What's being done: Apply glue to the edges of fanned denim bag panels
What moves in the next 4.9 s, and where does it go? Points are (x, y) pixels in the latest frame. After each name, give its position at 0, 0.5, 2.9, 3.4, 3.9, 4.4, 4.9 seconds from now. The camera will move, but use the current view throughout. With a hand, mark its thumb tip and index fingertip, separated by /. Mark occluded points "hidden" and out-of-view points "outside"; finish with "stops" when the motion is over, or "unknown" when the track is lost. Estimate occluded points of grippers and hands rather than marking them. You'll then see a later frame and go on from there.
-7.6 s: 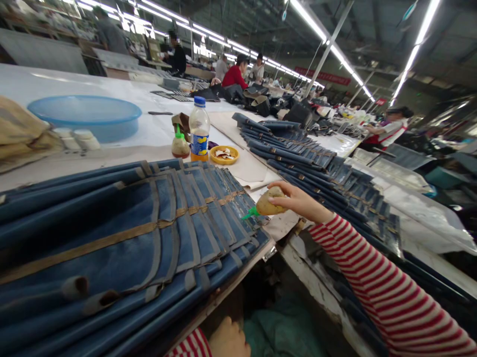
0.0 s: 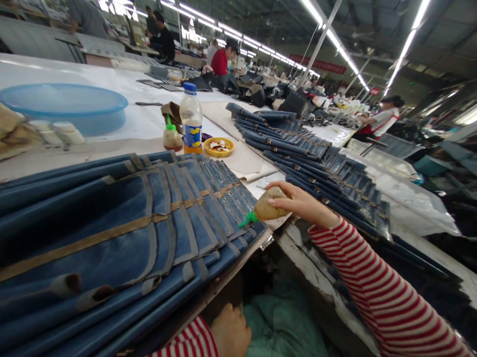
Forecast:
glue squeeze bottle with green nozzle: (269, 205) (270, 205) (271, 195) (273, 195) (268, 197) (262, 194) (248, 186)
right hand: (271, 202)/(267, 191) (274, 204)/(269, 189) (283, 188)/(278, 187) (285, 187)/(279, 189) (282, 191)/(276, 190) (269, 194)/(267, 180) (251, 188)/(253, 172)

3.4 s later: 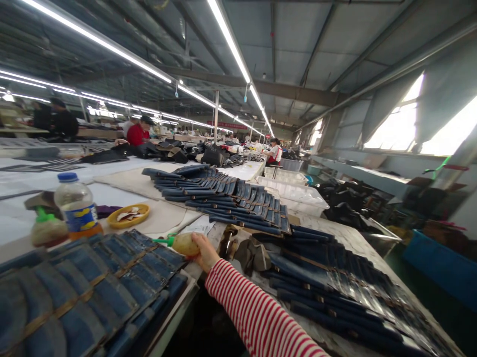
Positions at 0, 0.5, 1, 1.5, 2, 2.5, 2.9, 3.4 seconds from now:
glue squeeze bottle with green nozzle: (186, 244) (181, 248) (164, 251) (149, 249) (145, 250) (161, 263) (162, 268) (143, 257)
right hand: (193, 233)/(192, 235) (190, 236)/(189, 238) (167, 247)/(169, 234) (150, 250)/(155, 232) (146, 247)/(150, 232) (162, 260)/(161, 245) (163, 266)/(163, 249) (144, 258)/(146, 240)

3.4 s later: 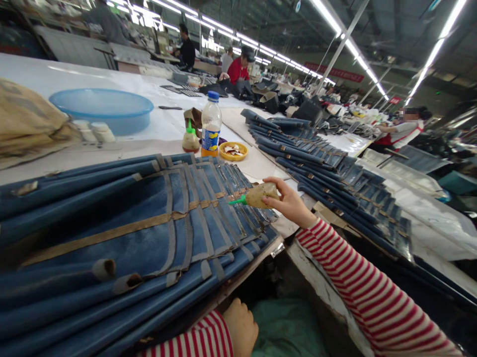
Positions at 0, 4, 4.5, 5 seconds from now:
glue squeeze bottle with green nozzle: (259, 196) (241, 174) (239, 174) (246, 179)
right hand: (262, 199)/(263, 182) (238, 167)/(239, 161) (237, 165)/(239, 160) (245, 173)/(244, 167)

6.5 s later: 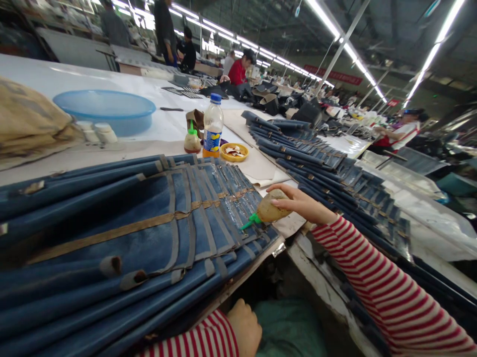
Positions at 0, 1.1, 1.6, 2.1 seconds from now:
glue squeeze bottle with green nozzle: (271, 207) (268, 211) (263, 207) (256, 200)
right hand: (273, 202)/(267, 192) (272, 211)/(265, 195) (268, 208)/(262, 192) (257, 201)/(254, 185)

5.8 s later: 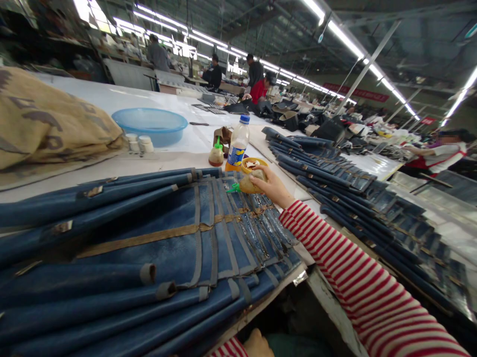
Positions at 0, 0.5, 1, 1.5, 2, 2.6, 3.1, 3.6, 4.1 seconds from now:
glue squeeze bottle with green nozzle: (250, 183) (260, 194) (266, 205) (276, 219) (287, 228) (300, 234) (289, 237) (282, 231) (272, 222)
right hand: (250, 178)/(252, 169) (260, 187)/(258, 181) (267, 201)/(264, 190) (273, 211)/(268, 204) (287, 219)/(278, 212) (303, 227)/(291, 215) (292, 233)/(285, 217) (286, 229)/(279, 213) (275, 223)/(271, 206)

